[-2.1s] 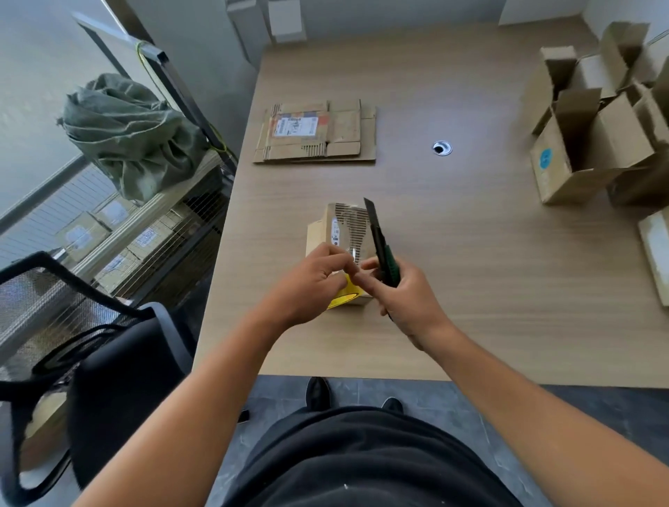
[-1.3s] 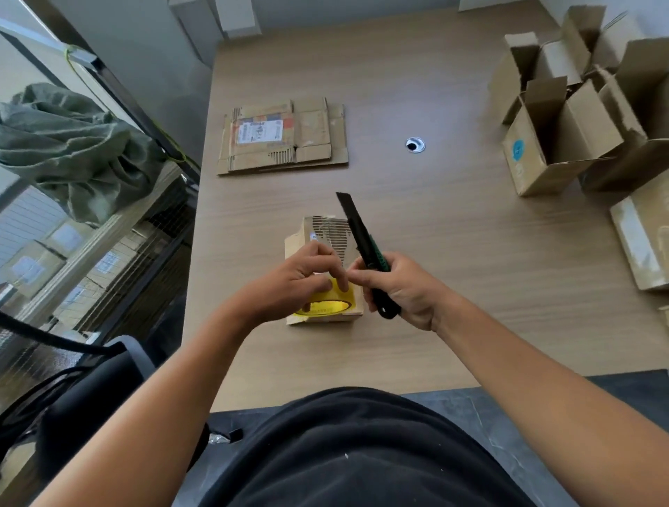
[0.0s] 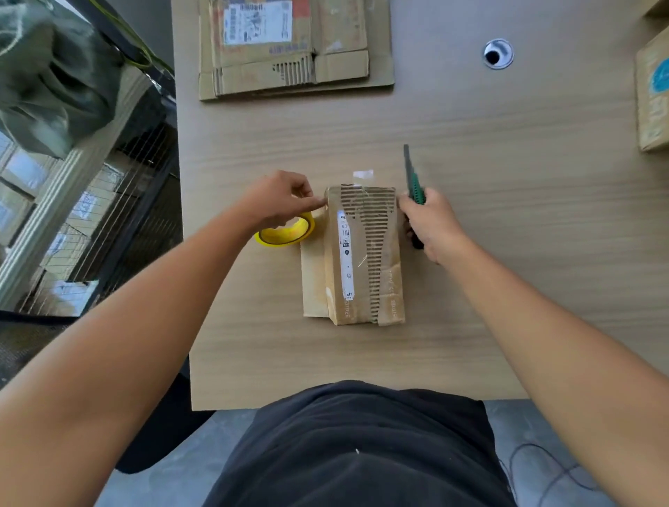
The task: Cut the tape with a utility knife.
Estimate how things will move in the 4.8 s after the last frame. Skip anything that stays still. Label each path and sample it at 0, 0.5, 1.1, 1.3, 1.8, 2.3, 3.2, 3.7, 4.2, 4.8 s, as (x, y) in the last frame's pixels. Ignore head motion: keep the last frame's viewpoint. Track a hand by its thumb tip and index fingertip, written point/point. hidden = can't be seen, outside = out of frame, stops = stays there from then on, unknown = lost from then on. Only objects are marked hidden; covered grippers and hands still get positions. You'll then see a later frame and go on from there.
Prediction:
yellow tape roll: (284, 227) (287, 237) (279, 238) (281, 214) (341, 409) outside (273, 354) (281, 347) hidden hidden
green and black utility knife: (414, 193) (343, 214) (331, 237) (332, 237) (396, 335) (542, 487) (434, 295) (397, 304) (341, 332) (330, 380)
left hand: (326, 199)/(307, 204) (300, 209)/(315, 206) (301, 214)/(307, 212) (295, 211)/(300, 209) (346, 330)/(366, 340) outside (319, 310)/(301, 317) (317, 308)/(316, 309) (312, 311)/(308, 310) (236, 384)/(232, 381)
right hand: (401, 193)/(403, 201) (343, 225)/(357, 238) (328, 239)/(348, 238) (329, 237)/(347, 239) (358, 360)/(365, 344) (478, 478)/(495, 506) (412, 294)/(417, 304) (389, 311)/(396, 313) (348, 351)/(353, 334) (328, 394)/(342, 372)

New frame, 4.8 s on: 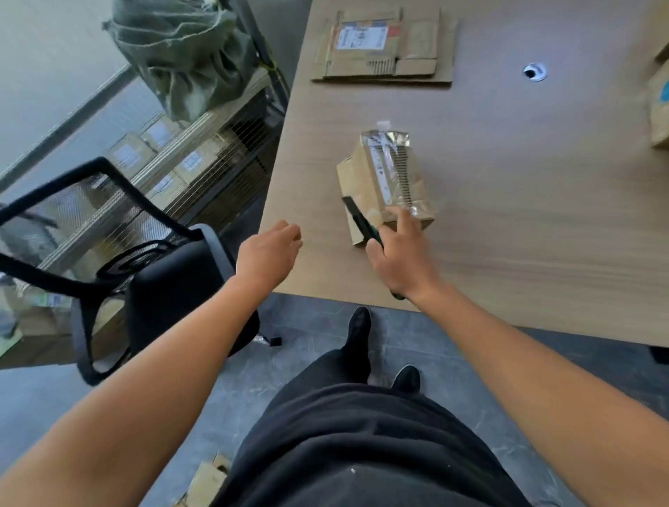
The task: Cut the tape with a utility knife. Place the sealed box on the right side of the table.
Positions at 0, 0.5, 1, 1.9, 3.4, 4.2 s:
green and black utility knife: (371, 238) (334, 250) (323, 253) (335, 254) stops
small cardboard box with torn surface: (385, 186) (385, 186) (385, 186) (384, 195) (393, 172) (433, 105)
left hand: (299, 237)/(294, 240) (294, 263)/(293, 264) (297, 259)/(288, 241) (387, 141)/(384, 140) (395, 189)/(369, 184) (432, 109)/(410, 112)
right hand: (370, 240)/(379, 246) (335, 261)/(344, 252) (323, 264)/(339, 241) (399, 156)/(403, 135) (419, 191)/(426, 178) (466, 121)/(488, 102)

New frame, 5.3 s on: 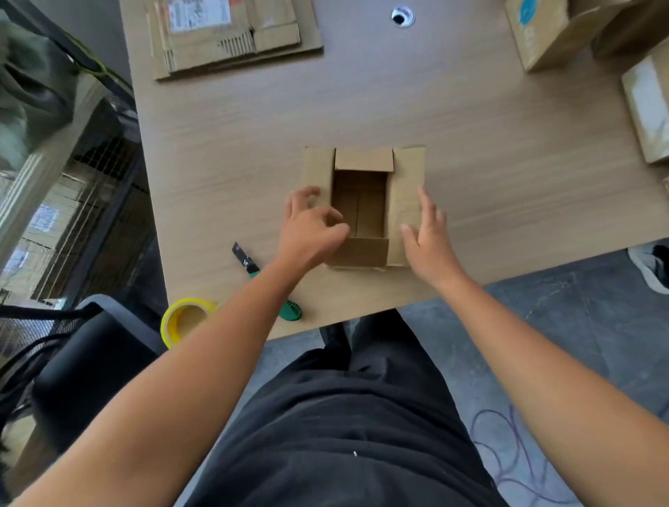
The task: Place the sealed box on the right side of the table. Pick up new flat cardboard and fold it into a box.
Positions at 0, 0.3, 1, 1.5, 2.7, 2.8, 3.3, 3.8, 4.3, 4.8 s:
small cardboard box with torn surface: (363, 209) (364, 222) (370, 209) (400, 184) (604, 97) stops
cardboard box with white shipping label: (225, 26) (225, 26) (225, 26) (225, 26) (225, 26) (225, 26) (225, 26) (225, 26) (227, 30) (278, 62)
left hand: (344, 229)/(346, 222) (364, 278)/(336, 197) (368, 243)/(318, 183) (371, 206)/(378, 200) (597, 75)/(567, 67) (569, 63)/(544, 47) (297, 25)/(261, 13) (183, 27)/(149, 34) (185, 23)/(159, 52) (237, 47)/(225, 74)
right hand: (406, 227)/(422, 187) (390, 228)/(382, 192) (370, 155)/(379, 113) (456, 208)/(472, 168) outside (640, 78)/(635, 44) (363, 34)/(364, 2) (252, 16)/outside (259, 6)/outside (323, 36)/(320, 39)

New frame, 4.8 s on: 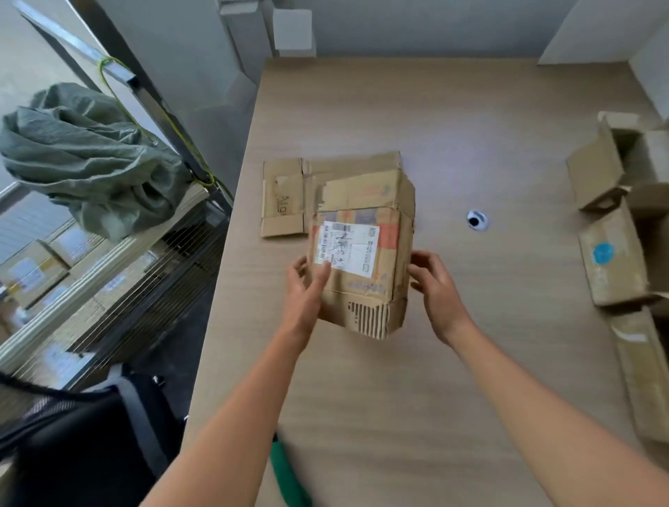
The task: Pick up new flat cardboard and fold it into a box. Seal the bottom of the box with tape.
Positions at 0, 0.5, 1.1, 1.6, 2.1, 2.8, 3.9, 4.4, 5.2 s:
yellow tape roll: (196, 483) (196, 483) (196, 483) (196, 483) (196, 483) (196, 483) (196, 483) (201, 477) (315, 399)
cardboard box with white shipping label: (361, 254) (461, 396) (522, 405) (492, 431) (491, 425) (502, 454) (443, 420) (357, 404) (358, 422)
left hand: (331, 263)/(312, 258) (416, 415)/(431, 402) (456, 440)/(454, 399) (504, 480)/(457, 417) (498, 424)/(448, 400) (463, 459)/(491, 454) (412, 409)/(397, 383) outside/(214, 492) (333, 459)/(324, 444)
right hand: (409, 264)/(405, 258) (544, 448)/(516, 405) outside/(597, 402) outside/(626, 423) (595, 470)/(564, 413) (570, 491)/(609, 449) (470, 450)/(480, 398) (367, 434)/(391, 381) (356, 465)/(368, 394)

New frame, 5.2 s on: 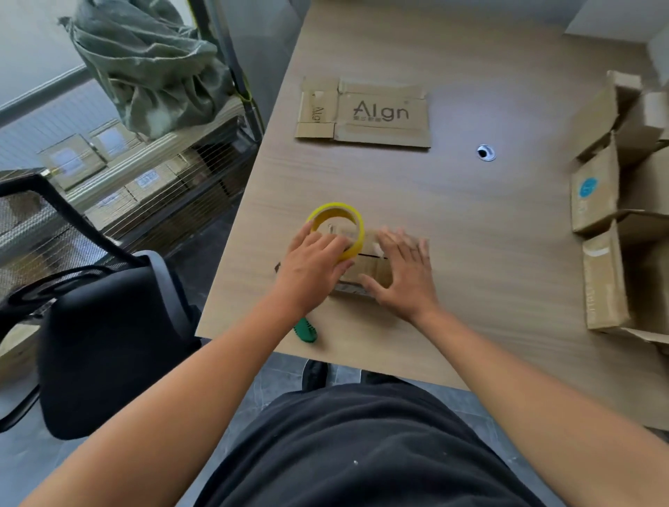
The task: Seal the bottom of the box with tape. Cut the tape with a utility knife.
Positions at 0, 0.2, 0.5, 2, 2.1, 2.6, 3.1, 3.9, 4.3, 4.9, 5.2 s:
yellow tape roll: (336, 231) (351, 234) (357, 239) (365, 238) (348, 234) (299, 232) (297, 234) (302, 242) (314, 246) (278, 253) (281, 233)
green and black utility knife: (299, 319) (299, 319) (299, 319) (299, 319) (299, 319) (299, 319) (299, 319) (320, 324) (340, 237) (327, 257) (328, 274)
cardboard box with white shipping label: (364, 267) (381, 264) (387, 264) (375, 259) (370, 260) (364, 256) (375, 260) (361, 253) (361, 253) (361, 253) (356, 246)
left hand: (347, 259)/(342, 250) (361, 262)/(355, 254) (370, 268)/(358, 254) (385, 245)/(361, 237) (371, 227)/(352, 229) (332, 233)/(319, 224) (331, 235)/(340, 214) (338, 239)/(346, 217) (342, 240)/(332, 229) (303, 245)/(303, 245) (296, 237)/(294, 239)
right hand: (362, 275)/(378, 233) (382, 258)/(386, 246) (397, 251)/(392, 254) (398, 250)/(409, 225) (399, 250)/(407, 226) (398, 250)/(409, 217) (413, 239)/(426, 235) (312, 326)/(319, 322) (335, 249)/(352, 243) (326, 262)/(343, 276) (320, 272)/(341, 289)

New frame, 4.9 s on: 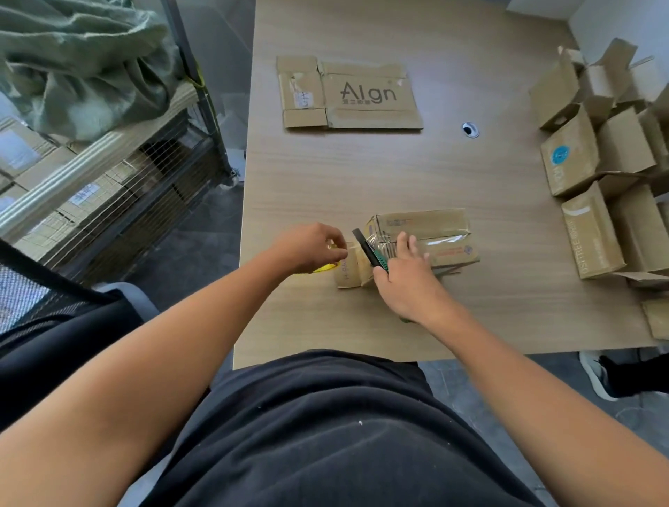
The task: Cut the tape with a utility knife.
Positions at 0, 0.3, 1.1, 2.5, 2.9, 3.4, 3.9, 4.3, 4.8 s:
yellow tape roll: (322, 264) (330, 242) (343, 304) (398, 218) (349, 181) (360, 219) (366, 227) (346, 240) (393, 250)
green and black utility knife: (376, 259) (380, 277) (396, 267) (555, 228) (467, 207) (483, 208) (406, 242) (396, 242) (469, 216)
cardboard box with white shipping label: (416, 246) (413, 243) (414, 245) (434, 247) stops
left hand: (345, 251)/(342, 250) (343, 244)/(340, 246) (349, 281)/(359, 283) (455, 215)/(434, 205) (393, 187)/(377, 185) (397, 209)/(401, 202) (377, 216)/(371, 211) (375, 221)/(372, 224) (411, 221)/(423, 231)
right hand: (378, 265)/(390, 275) (373, 277)/(390, 289) (389, 286)/(408, 265) (517, 225)/(517, 230) (445, 210)/(445, 216) (472, 208)/(470, 225) (407, 238)/(407, 256) (398, 239)/(405, 250) (464, 219)/(446, 228)

